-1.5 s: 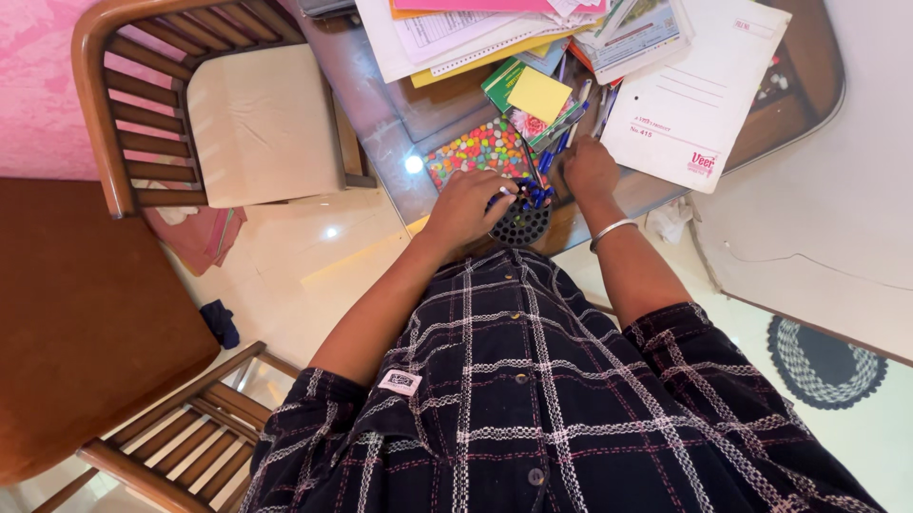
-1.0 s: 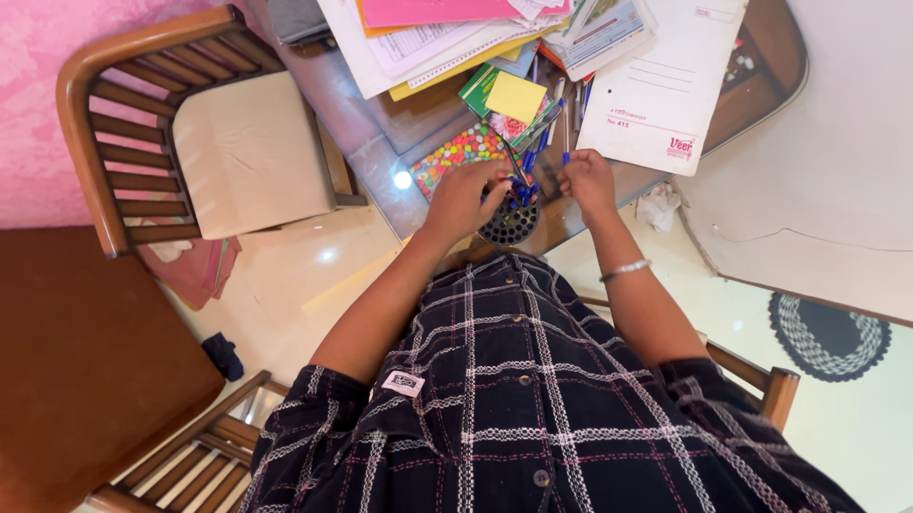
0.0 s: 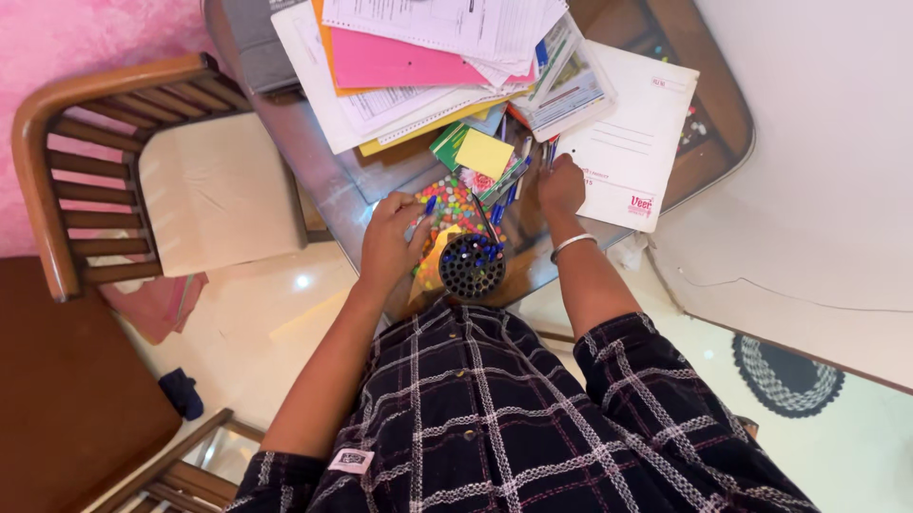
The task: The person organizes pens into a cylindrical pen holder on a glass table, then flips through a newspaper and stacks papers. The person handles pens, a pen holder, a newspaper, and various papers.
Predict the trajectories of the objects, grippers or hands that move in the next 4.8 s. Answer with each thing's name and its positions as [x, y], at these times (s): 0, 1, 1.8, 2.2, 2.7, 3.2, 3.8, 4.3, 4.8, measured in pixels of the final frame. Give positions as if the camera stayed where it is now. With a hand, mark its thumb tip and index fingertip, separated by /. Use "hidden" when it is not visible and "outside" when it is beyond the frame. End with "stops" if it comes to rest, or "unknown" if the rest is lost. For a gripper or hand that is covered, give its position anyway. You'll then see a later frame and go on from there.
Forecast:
blue capped pen: [424, 215] [431, 240] hidden hidden hidden hidden hidden hidden hidden
blue capped pen: [549, 154] [508, 267] [464, 287] [437, 301] [439, 280] [439, 281] hidden hidden hidden
blue capped pen: hidden hidden hidden hidden hidden [445, 238] [465, 258] [489, 265] [476, 281]
blue capped pen: hidden hidden hidden hidden hidden [441, 234] [462, 243] [451, 253] [445, 269]
left hand: [428, 222]/[423, 209] [433, 241]/[439, 227] [424, 223]/[432, 218] [433, 209]/[445, 210] [445, 223]/[446, 224] [444, 227]/[449, 229] [460, 256]/[465, 241] [457, 269]/[463, 251] [450, 275]/[454, 264]
right hand: [542, 167]/[553, 168] [493, 274]/[494, 269] [486, 273]/[477, 257] [443, 307]/[447, 276] [437, 289]/[438, 272] [457, 295]/[448, 275] [477, 275]/[484, 259] [504, 275]/[506, 264] [491, 288]/[493, 277]

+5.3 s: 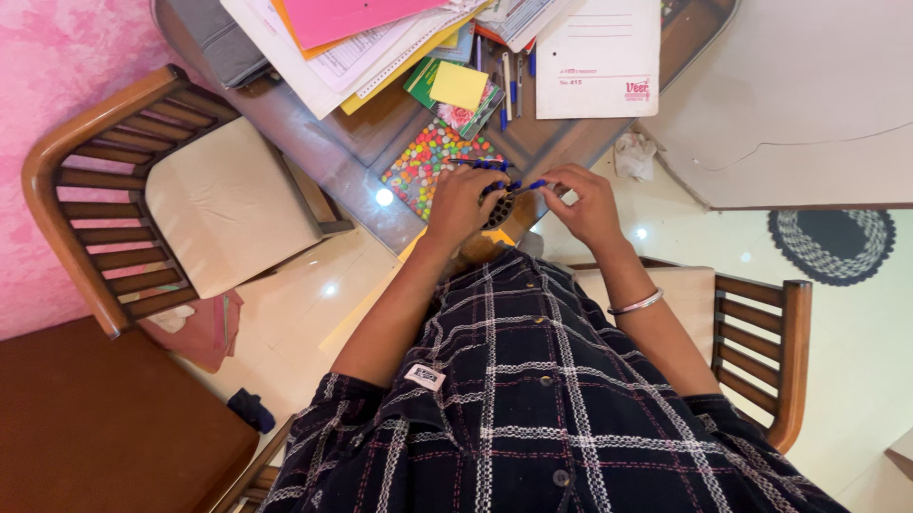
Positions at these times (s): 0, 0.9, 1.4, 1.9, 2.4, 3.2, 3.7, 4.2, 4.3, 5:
green floral booklet with yellow sticky pad: [454, 90] [448, 90] [402, 122] [389, 147] stops
black pen: [476, 162] [476, 162] [488, 157] [472, 133] [477, 84] [427, 135] [443, 180] [453, 212] stops
silver pen: [519, 86] [519, 86] [519, 86] [519, 86] [519, 86] [542, 134] [542, 169] [503, 204] [502, 205] [494, 209]
left hand: [504, 197]/[505, 182] [488, 124]/[509, 102] [426, 183]/[433, 157] [451, 149]/[451, 132] [475, 113]/[466, 113] [430, 136]/[410, 95] [437, 174]/[431, 160] [468, 204]/[465, 191] stops
right hand: [541, 194]/[541, 182] [584, 199]/[578, 192] [524, 184]/[518, 170] [500, 160]/[503, 152] [505, 112]/[507, 89] [544, 149]/[545, 131] [551, 165]/[546, 160] [500, 209]/[499, 199] [499, 209]/[500, 200] [492, 216]/[491, 206]

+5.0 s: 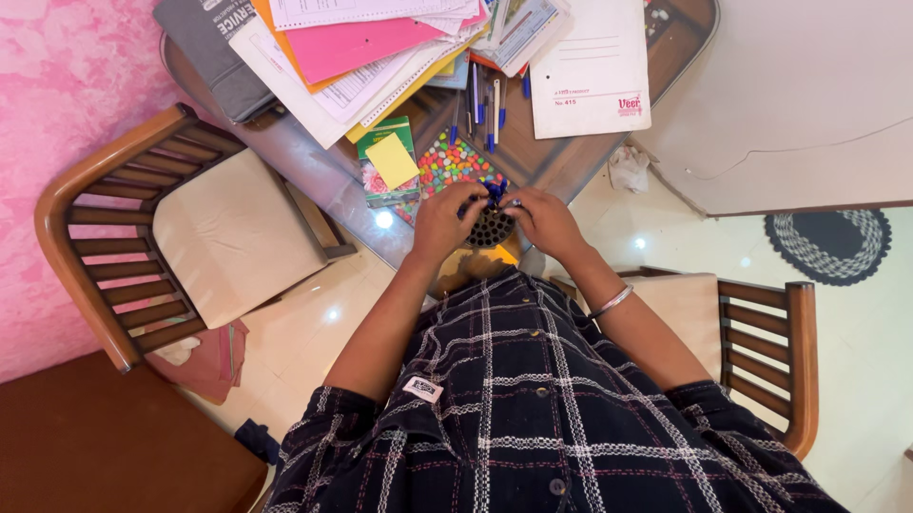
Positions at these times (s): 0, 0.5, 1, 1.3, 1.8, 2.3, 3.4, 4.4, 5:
blue capped pen: [455, 121] [464, 129] [446, 166] [433, 179] [428, 159] [467, 182] [469, 185] hidden hidden
white pen with blue cap: [495, 114] [495, 114] [504, 108] [515, 134] [562, 143] [514, 189] [495, 200] hidden hidden
clear pen with blue cap: [504, 104] [504, 104] [504, 104] [504, 104] [504, 104] [504, 104] [504, 104] [504, 104] [526, 154]
dark slim pen: hidden hidden hidden [476, 113] [476, 113] [476, 113] [476, 113] [476, 113] [467, 134]
left hand: [487, 204]/[484, 191] [464, 152]/[472, 135] [444, 176]/[447, 171] [439, 185]/[436, 177] [439, 160]/[435, 144] [470, 183]/[469, 166] [474, 191]/[473, 175] [472, 189]/[482, 174] [467, 192]/[465, 167]
right hand: [506, 212]/[504, 203] [541, 159]/[538, 155] [509, 154]/[502, 130] [528, 161]/[528, 158] [549, 156]/[553, 149] [512, 199]/[507, 189] [498, 212]/[492, 204] [529, 158]/[528, 139] [540, 193]/[543, 182]

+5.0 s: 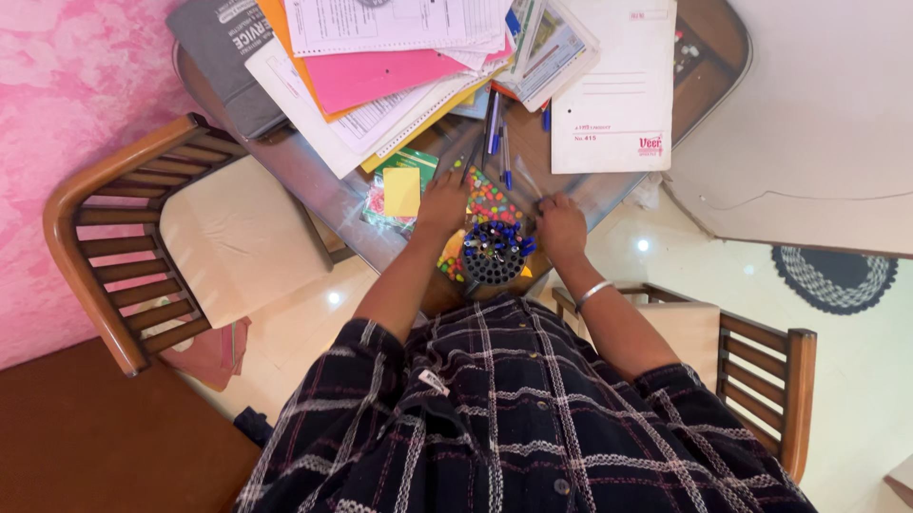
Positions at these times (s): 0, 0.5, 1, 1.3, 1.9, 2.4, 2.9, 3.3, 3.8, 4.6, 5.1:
clear pen with blue cap: [528, 182] [571, 201] [517, 236] [519, 233] hidden hidden hidden hidden hidden hidden hidden
dark slim pen: [469, 157] [451, 197] [468, 230] [480, 234] hidden hidden hidden hidden hidden hidden hidden
black pen: [486, 131] [486, 131] [486, 131] [486, 131] [486, 131] [486, 131] [489, 176] [458, 209] [467, 216] [505, 295] [513, 297]
clear pen with blue cap: [506, 160] [506, 160] [506, 160] [506, 160] [506, 160] [506, 160] [528, 154] [525, 155] [592, 194] [544, 267] [541, 272]
left hand: [465, 215]/[465, 190] [446, 208]/[442, 196] [468, 223]/[465, 210] [484, 236]/[484, 225] [474, 198]/[476, 192] [476, 195]/[496, 168] [464, 207]/[464, 202] [448, 233]/[444, 223] [457, 215]/[457, 203] [513, 285]/[513, 278] [520, 290]/[522, 281]
right hand: [539, 222]/[543, 211] [581, 195]/[584, 187] [533, 231]/[527, 220] [516, 239]/[509, 228] [539, 203]/[531, 195] [527, 206]/[505, 183] [527, 198]/[530, 190] [532, 181]/[538, 181] [603, 189]/[605, 186] [553, 267]/[554, 261] [547, 272]/[547, 264]

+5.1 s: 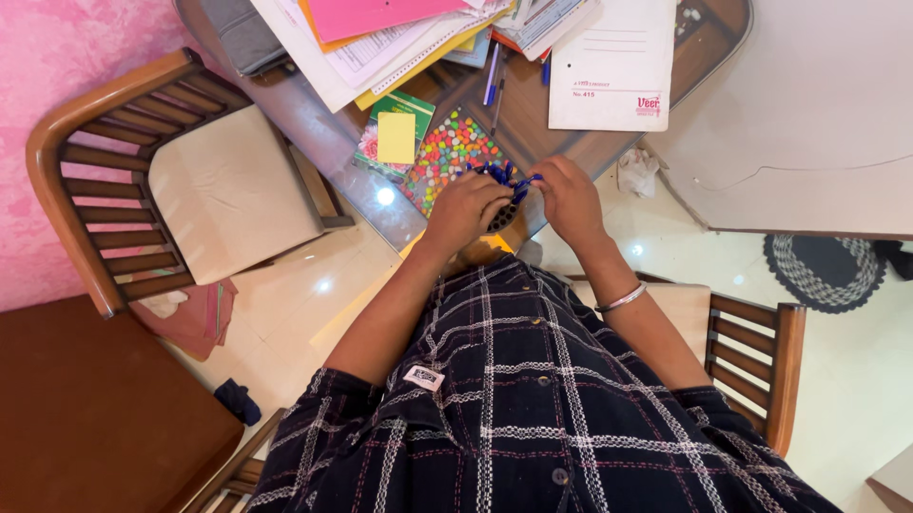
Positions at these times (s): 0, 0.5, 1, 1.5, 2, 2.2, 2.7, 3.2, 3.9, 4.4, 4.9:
blue capped pen: [495, 80] [495, 80] [495, 80] [490, 92] [451, 152] [428, 168] [412, 168] [446, 198] [459, 202] [459, 194] hidden
thin grey pen: [496, 110] [496, 110] [496, 110] [503, 117] [509, 125] [523, 145] [560, 148] [487, 203] [489, 210] [484, 207] hidden
lavender pen: [491, 74] [491, 74] [491, 74] [491, 74] [491, 74] [491, 74] [491, 74] [491, 74] [491, 74] [491, 74] [451, 82]
left hand: [505, 202]/[508, 193] [504, 204]/[504, 195] [517, 197]/[514, 192] [492, 116]/[505, 91] [451, 164]/[453, 158] [440, 178]/[436, 173] [423, 174]/[420, 161] [447, 208]/[450, 194] [461, 208]/[462, 192] [453, 191]/[455, 174] [465, 130]/[460, 102]
right hand: [533, 182]/[533, 172] [534, 199]/[533, 193] [527, 219]/[520, 208] [527, 152]/[514, 132] [525, 139]/[524, 129] [548, 150]/[549, 139] [575, 147]/[576, 139] [501, 208]/[495, 202] [497, 211]/[491, 205] [498, 217]/[489, 209] [527, 129]/[534, 111]

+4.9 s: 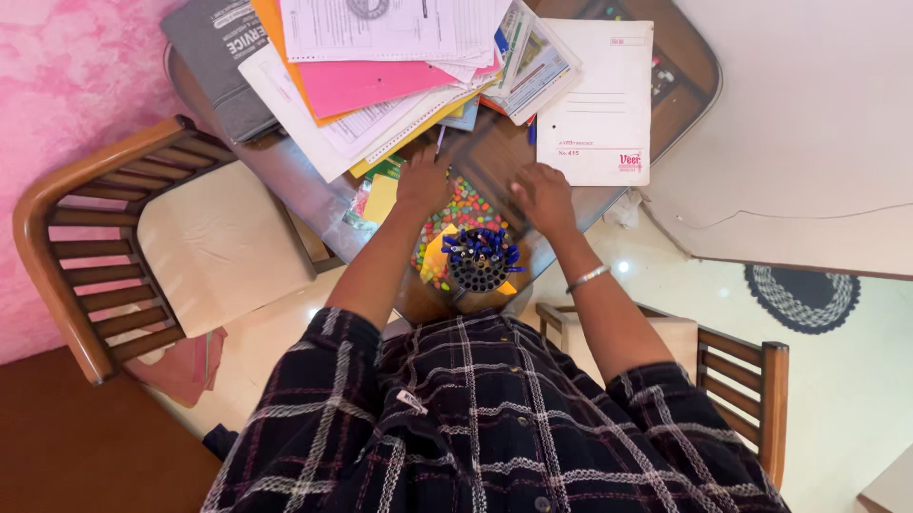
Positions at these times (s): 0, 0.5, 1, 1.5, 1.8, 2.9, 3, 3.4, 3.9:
lavender pen: [439, 141] [462, 144] [433, 215] [417, 217] [404, 227] [474, 265] [475, 265] [467, 259] hidden
clear pen with blue cap: [532, 134] [529, 129] [526, 183] [549, 205] [522, 224] [508, 266] [507, 263] [504, 264] hidden
left hand: [454, 186]/[448, 158] [443, 178]/[444, 166] [441, 242]/[436, 231] [429, 240]/[408, 223] [418, 245]/[392, 217] [474, 275]/[480, 263] [473, 275]/[479, 263] [464, 267]/[466, 256] [457, 286]/[443, 236]
right hand: [515, 187]/[522, 169] [512, 168]/[524, 134] [537, 208]/[541, 207] [567, 207]/[570, 196] [545, 229]/[542, 220] [516, 271]/[509, 263] [515, 271]/[507, 263] [510, 277]/[504, 257] [520, 278]/[510, 254]

